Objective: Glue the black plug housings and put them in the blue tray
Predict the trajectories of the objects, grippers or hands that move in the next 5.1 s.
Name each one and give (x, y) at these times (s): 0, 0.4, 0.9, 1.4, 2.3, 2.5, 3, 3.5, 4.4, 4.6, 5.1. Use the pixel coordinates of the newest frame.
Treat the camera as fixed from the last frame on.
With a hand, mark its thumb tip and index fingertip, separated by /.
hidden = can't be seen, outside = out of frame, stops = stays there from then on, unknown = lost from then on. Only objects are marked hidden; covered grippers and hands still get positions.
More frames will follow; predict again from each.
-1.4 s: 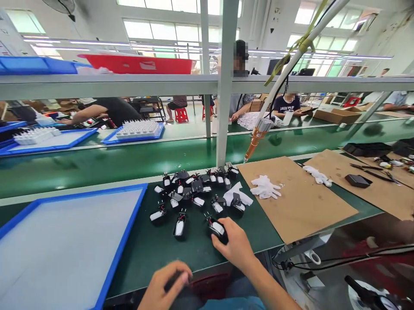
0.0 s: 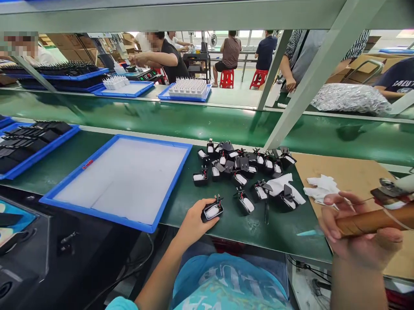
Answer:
gold glue dispenser with blue nozzle: (382, 220) (338, 194) (328, 179) (324, 179) (319, 181) (325, 179) (354, 185) (348, 189) (363, 197) (359, 198) (349, 198)
black plug housing: (212, 211) (218, 214) (220, 214) (219, 214) (227, 212) (216, 208) (214, 202) (212, 206) (213, 204) (199, 200) (197, 205)
left hand: (215, 217)/(215, 203) (222, 217)/(218, 203) (225, 218)/(220, 207) (224, 216)/(220, 204) (233, 214)/(227, 200) (220, 212)/(216, 203) (220, 203)/(223, 194) (211, 210)/(222, 197) (215, 203)/(214, 192) (195, 189)/(205, 186) (192, 195)/(196, 188)
right hand: (389, 223)/(341, 193) (323, 200)/(286, 176) (319, 195)/(281, 177) (323, 193)/(285, 170) (330, 195)/(281, 168) (331, 188)/(286, 169) (328, 190)/(298, 175) (327, 191)/(300, 176) (344, 202)/(314, 184) (347, 205)/(319, 185) (353, 209)/(319, 185)

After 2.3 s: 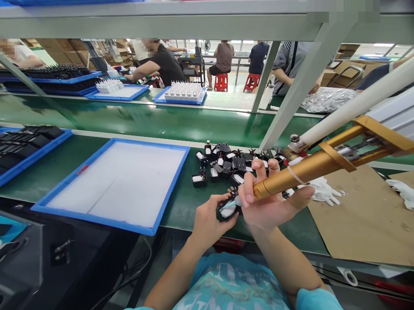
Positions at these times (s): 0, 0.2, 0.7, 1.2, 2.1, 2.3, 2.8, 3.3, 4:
gold glue dispenser with blue nozzle: (305, 171) (308, 171) (322, 177) (320, 181) (332, 187) (331, 188) (328, 190) (327, 192) (335, 191)
black plug housing: (227, 209) (216, 206) (214, 201) (212, 205) (213, 203) (200, 199) (199, 204) (161, 175) (160, 174)
left hand: (233, 212)/(226, 199) (220, 211)/(216, 202) (219, 202)/(222, 193) (211, 210)/(221, 197) (214, 203)/(214, 192) (195, 189)/(204, 186) (192, 195)/(196, 188) (166, 179)/(163, 166) (198, 189)/(198, 174)
right hand: (318, 187)/(275, 165) (319, 181)/(280, 166) (318, 184)/(291, 172) (317, 186)/(293, 173) (332, 194)/(305, 179) (334, 196)/(310, 180) (339, 200)/(310, 180) (339, 199)/(312, 180) (336, 200)/(309, 182)

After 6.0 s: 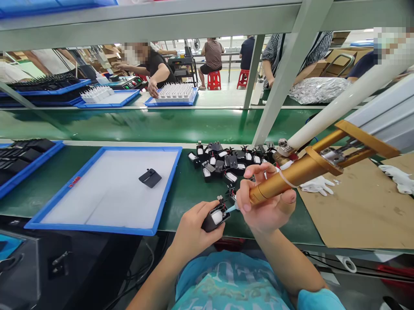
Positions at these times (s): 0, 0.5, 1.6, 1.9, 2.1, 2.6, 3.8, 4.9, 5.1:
gold glue dispenser with blue nozzle: (294, 174) (293, 174) (297, 172) (301, 173) (302, 175) (307, 175) (323, 181) (314, 183) (310, 183)
black plug housing: (215, 218) (223, 216) (209, 211) (210, 203) (214, 205) (216, 207) (216, 221) (144, 176) (146, 174)
left hand: (219, 221)/(221, 202) (227, 219)/(227, 202) (214, 214)/(214, 200) (217, 206)/(217, 193) (214, 203)/(220, 196) (217, 209)/(221, 193) (207, 199)/(216, 196) (161, 181)/(159, 174) (162, 180)/(160, 173)
right hand: (296, 190)/(264, 170) (292, 191)/(265, 166) (300, 183)/(273, 168) (302, 182)/(278, 170) (303, 182)/(279, 171) (310, 185)/(285, 172) (324, 193)/(298, 179) (321, 193)/(296, 175) (320, 192)/(296, 174)

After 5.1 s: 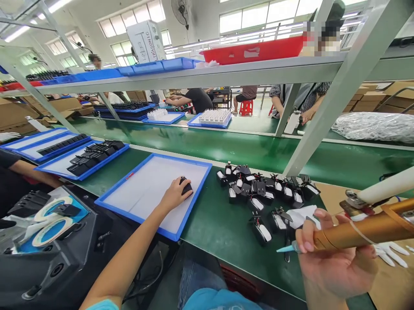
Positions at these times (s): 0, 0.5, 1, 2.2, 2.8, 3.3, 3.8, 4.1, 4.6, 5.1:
gold glue dispenser with blue nozzle: (359, 232) (361, 233) (364, 235) (366, 230) (342, 220) (344, 221) (335, 217) (335, 217) (343, 219) (357, 225)
black plug housing: (187, 188) (194, 161) (197, 166) stops
black plug housing: (183, 182) (189, 159) (191, 164) stops
black plug housing: (221, 177) (221, 177) (221, 178) (238, 239) (244, 243) (245, 244) (249, 243) (255, 243) (232, 231) (236, 224)
left hand: (191, 190)/(191, 183) (198, 164)/(194, 155) (218, 183)/(221, 176) (242, 249)/(243, 232) (250, 251)/(249, 232) (250, 252)/(250, 234) (251, 250)/(253, 232) (260, 252)/(259, 232) (234, 238)/(235, 224) (242, 226)/(246, 221)
right hand: (374, 246)/(340, 217) (376, 247)/(340, 217) (378, 248)/(342, 218) (372, 244)/(337, 217) (341, 237)/(305, 204) (345, 238)/(308, 207) (338, 233)/(304, 201) (335, 233)/(303, 211) (358, 236)/(317, 205) (366, 243)/(326, 211)

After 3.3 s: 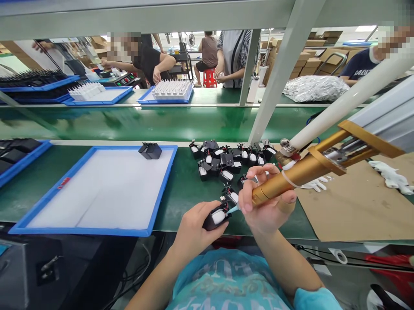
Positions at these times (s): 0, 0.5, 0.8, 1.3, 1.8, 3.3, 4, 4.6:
gold glue dispenser with blue nozzle: (296, 176) (289, 174) (289, 174) (294, 173) (305, 176) (313, 177) (311, 177) (307, 177)
black plug housing: (217, 217) (222, 214) (226, 213) (206, 208) (209, 200) hidden (206, 212) (142, 151)
left hand: (223, 222)/(222, 206) (225, 219)/(225, 203) (232, 218)/(229, 202) (210, 212)/(209, 200) (215, 200)/(218, 194) (214, 207)/(216, 198) (201, 201)/(203, 191) (167, 148)/(163, 142)
right hand: (297, 191)/(266, 170) (292, 189)/(263, 165) (289, 190)/(262, 175) (305, 185)/(275, 166) (311, 188)/(282, 169) (322, 192)/(290, 175) (321, 191)/(295, 173) (312, 187)/(291, 168)

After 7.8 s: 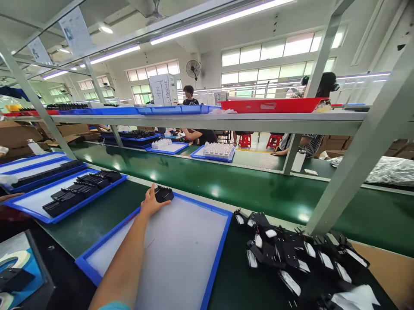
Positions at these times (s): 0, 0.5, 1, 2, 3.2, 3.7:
black plug housing: (168, 195) (178, 201) stops
black plug housing: (162, 195) (172, 199) stops
black plug housing: (158, 193) (167, 198) stops
black plug housing: (240, 219) (240, 219) (244, 272) outside outside outside
left hand: (169, 199)/(154, 184) (239, 223)/(236, 205) (250, 297)/(248, 241) outside outside outside

